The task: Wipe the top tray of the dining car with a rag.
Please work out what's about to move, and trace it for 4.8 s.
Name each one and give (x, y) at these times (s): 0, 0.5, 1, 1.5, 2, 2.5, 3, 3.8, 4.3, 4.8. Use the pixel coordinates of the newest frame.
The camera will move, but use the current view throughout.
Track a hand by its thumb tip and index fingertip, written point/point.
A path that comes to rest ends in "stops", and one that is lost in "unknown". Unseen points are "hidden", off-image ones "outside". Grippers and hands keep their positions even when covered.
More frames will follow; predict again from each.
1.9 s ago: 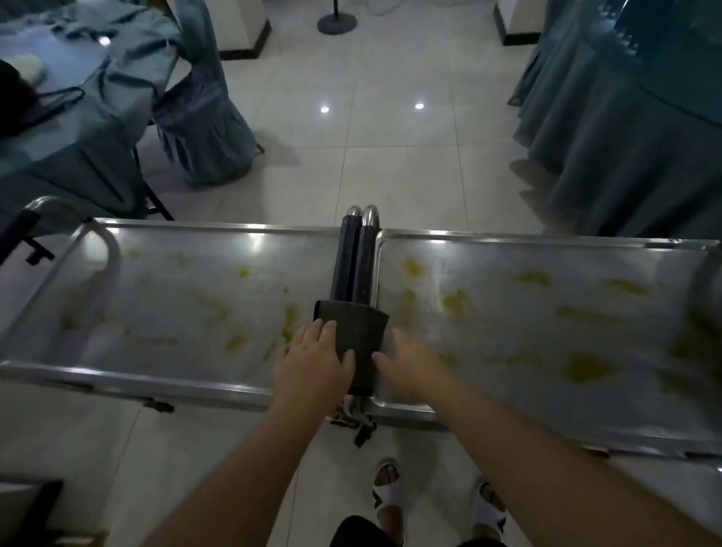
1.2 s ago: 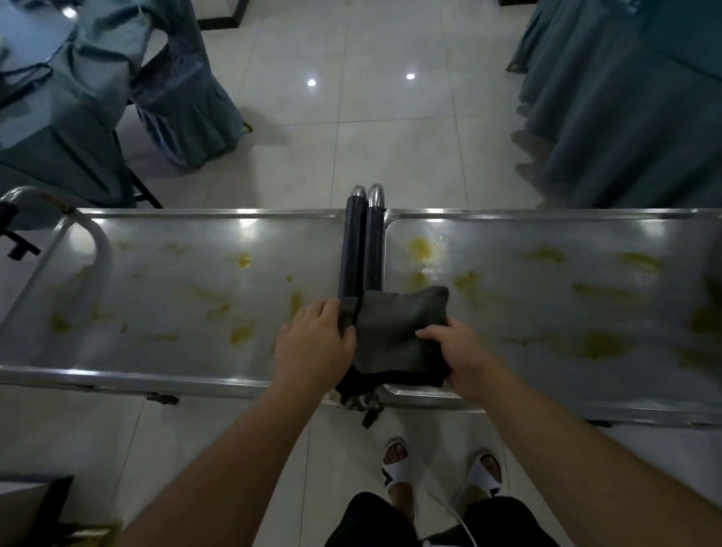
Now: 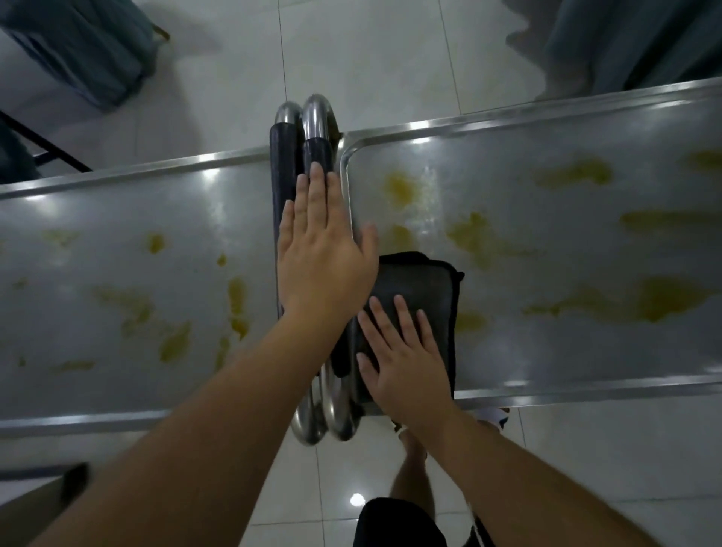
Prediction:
dark grey rag: (406, 321) (394, 154) (459, 308) (479, 285) (481, 180) (554, 319) (559, 152) (627, 195) (671, 268) (476, 338)
left hand: (365, 220)/(322, 171) (357, 220)/(321, 172) (368, 219)/(329, 171) (372, 228)/(330, 171) (383, 220)/(337, 169) (384, 218)/(341, 175) (382, 220)/(340, 175) (381, 223)/(339, 178) (381, 219)/(341, 176) (379, 218)/(340, 176)
right hand: (364, 355)/(367, 312) (360, 179)/(364, 145) (422, 339)/(424, 294) (438, 304)/(438, 259) (439, 198)/(440, 161) (503, 340)/(500, 291) (509, 162)/(514, 127) (569, 215)/(567, 175) (611, 288)/(607, 245) (425, 356)/(434, 308)

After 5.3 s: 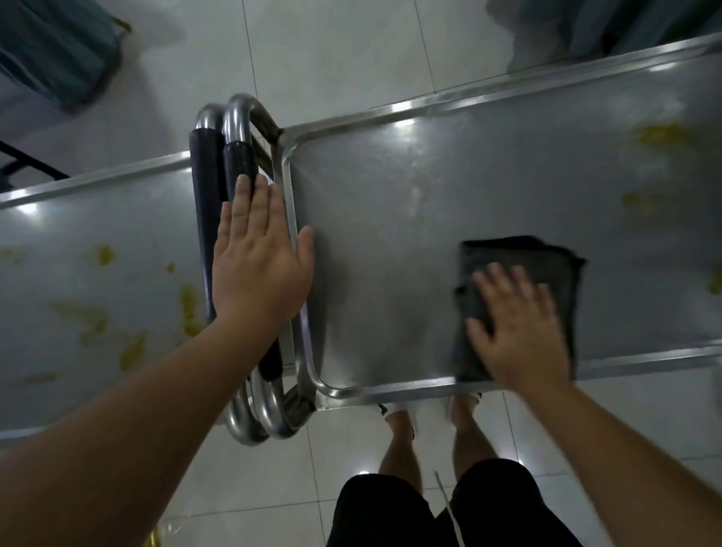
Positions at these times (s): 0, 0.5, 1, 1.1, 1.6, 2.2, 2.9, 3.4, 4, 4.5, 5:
dark grey rag: (519, 308) (342, 318) (601, 193) (563, 202) (385, 221) (438, 143) (535, 119) (336, 244) (565, 314) (604, 316) (613, 316)
left hand: (303, 224)/(263, 180) (300, 226)/(263, 180) (302, 227)/(265, 179) (302, 225)/(265, 179) (300, 226)/(266, 182) (304, 225)/(269, 183) (304, 227)/(269, 185) (304, 226)/(269, 183) (302, 227)/(278, 183) (304, 242)/(299, 201) (510, 281)/(494, 239)
right hand: (475, 323)/(484, 275) (297, 341)/(297, 297) (552, 193)/(581, 164) (511, 193)/(547, 168) (349, 239)/(346, 199) (392, 140)/(425, 109) (493, 104)/(528, 77) (297, 267)/(299, 223) (522, 322)/(532, 282) (557, 306)/(573, 266) (574, 329)/(569, 286)

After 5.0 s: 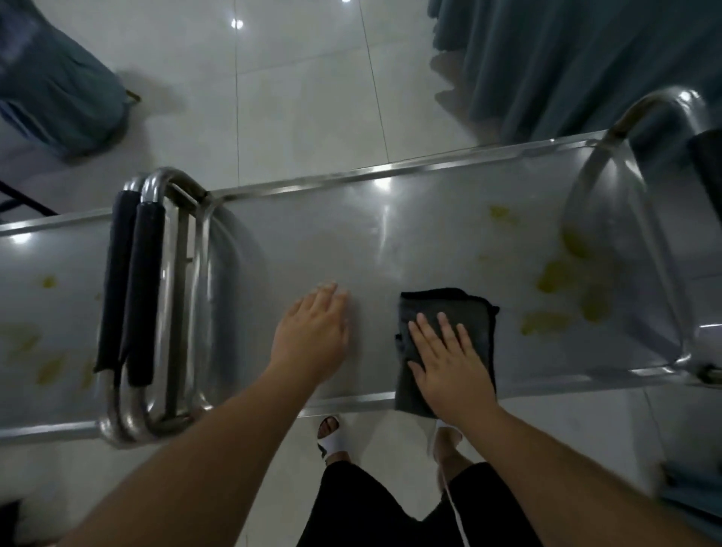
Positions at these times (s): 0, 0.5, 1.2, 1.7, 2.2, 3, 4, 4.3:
dark grey rag: (446, 352) (489, 352) (515, 282) (630, 245) (481, 220) (437, 188) (597, 263) (549, 173)
left hand: (346, 317)/(343, 284) (393, 283)/(378, 254) (381, 279)/(363, 250) stops
right hand: (413, 362)/(418, 326) (460, 366)/(456, 327) (477, 279)/(502, 250) (587, 236)/(615, 215) (459, 235)/(452, 203) (421, 204)/(410, 175) (558, 274)/(565, 239) (514, 169)/(532, 141)

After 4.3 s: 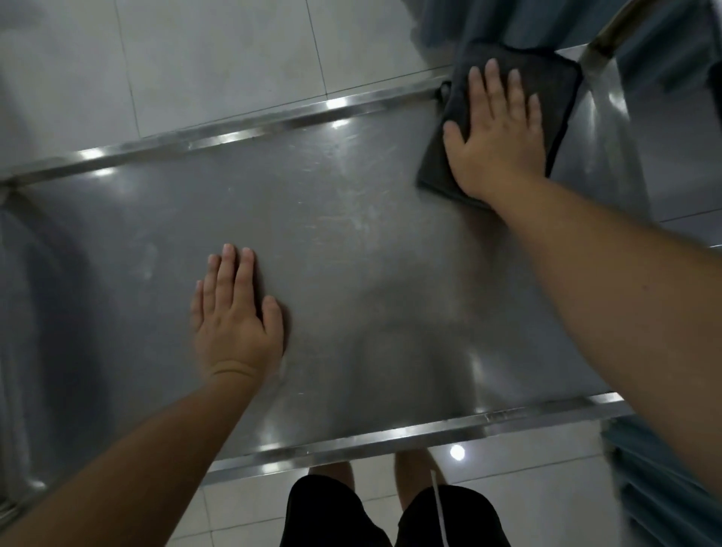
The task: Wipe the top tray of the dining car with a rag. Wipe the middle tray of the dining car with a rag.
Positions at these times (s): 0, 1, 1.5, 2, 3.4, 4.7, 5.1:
dark grey rag: (502, 124) (390, 154) (368, 356) (306, 187) outside outside (265, 473)
left hand: (264, 297)/(235, 250) (265, 298)/(237, 252) (266, 299)/(238, 253) (257, 296)/(239, 253) outside/(180, 482) outside (176, 471)/(172, 451)
right hand: (452, 119)/(480, 70) (339, 163)/(364, 115) (330, 376)/(330, 321) (264, 210)/(273, 161) outside outside (239, 439)/(254, 453)

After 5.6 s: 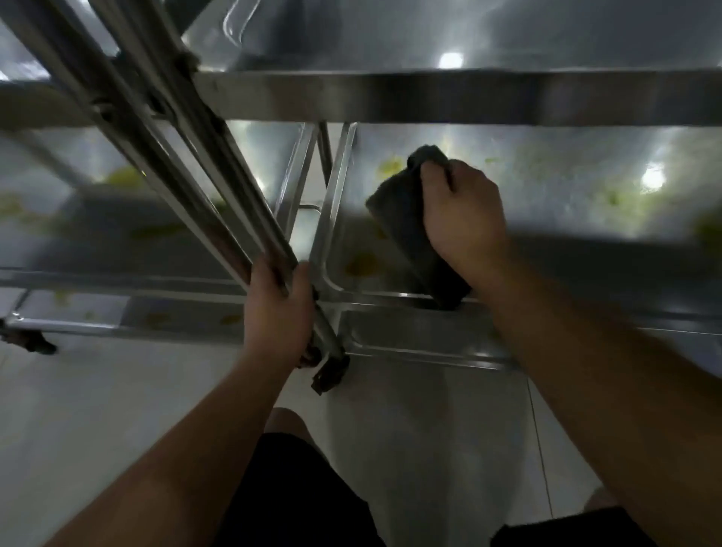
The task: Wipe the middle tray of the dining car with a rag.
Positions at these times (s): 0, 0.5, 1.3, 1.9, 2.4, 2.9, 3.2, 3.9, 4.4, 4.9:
dark grey rag: (420, 223) (407, 256) (384, 279) (359, 257) (553, 242) (383, 254) (613, 275) (389, 259) (363, 231) (518, 278)
right hand: (433, 162)/(426, 196) (376, 263)/(381, 246) (374, 299)/(361, 280) (328, 261)/(325, 231) (510, 224)/(537, 206) (348, 259)/(352, 227) (559, 266)/(576, 238) (348, 260)/(357, 226) (322, 224)/(332, 198) (471, 280)/(471, 243)

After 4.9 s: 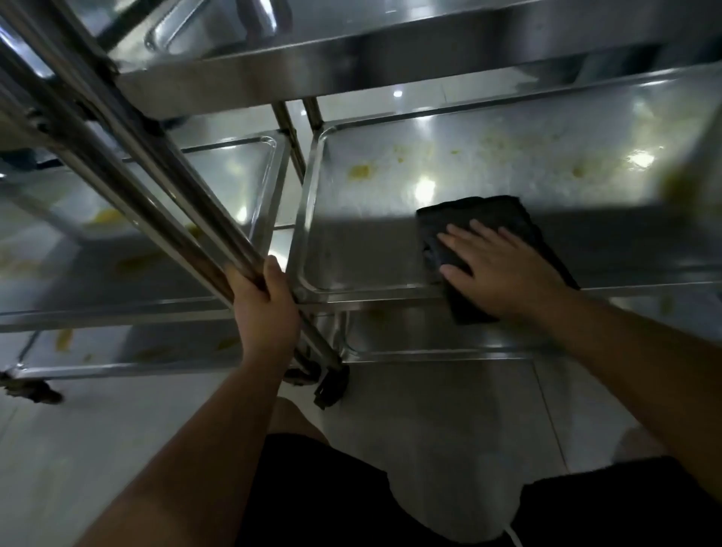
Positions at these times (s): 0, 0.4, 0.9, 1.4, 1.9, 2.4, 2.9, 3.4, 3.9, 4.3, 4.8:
dark grey rag: (491, 256) (578, 249) (578, 249) (624, 248) outside (563, 215) outside (660, 191) (716, 233) outside (631, 269)
left hand: (271, 261)/(264, 264) (300, 299)/(257, 282) (476, 294)/(466, 258) (514, 250)/(499, 246) (529, 255)/(507, 241) (523, 256)/(503, 239) (525, 259)/(504, 235) (535, 253)/(507, 221) (537, 256)/(509, 225) (538, 255)/(509, 222) (524, 255)/(505, 225)
right hand: (444, 263)/(443, 230) (524, 249)/(524, 216) (526, 248)/(525, 213) (577, 249)/(566, 213) outside (527, 221)/(518, 192) outside (621, 195)/(606, 169) (648, 227)/(653, 197) outside (576, 262)/(594, 269)

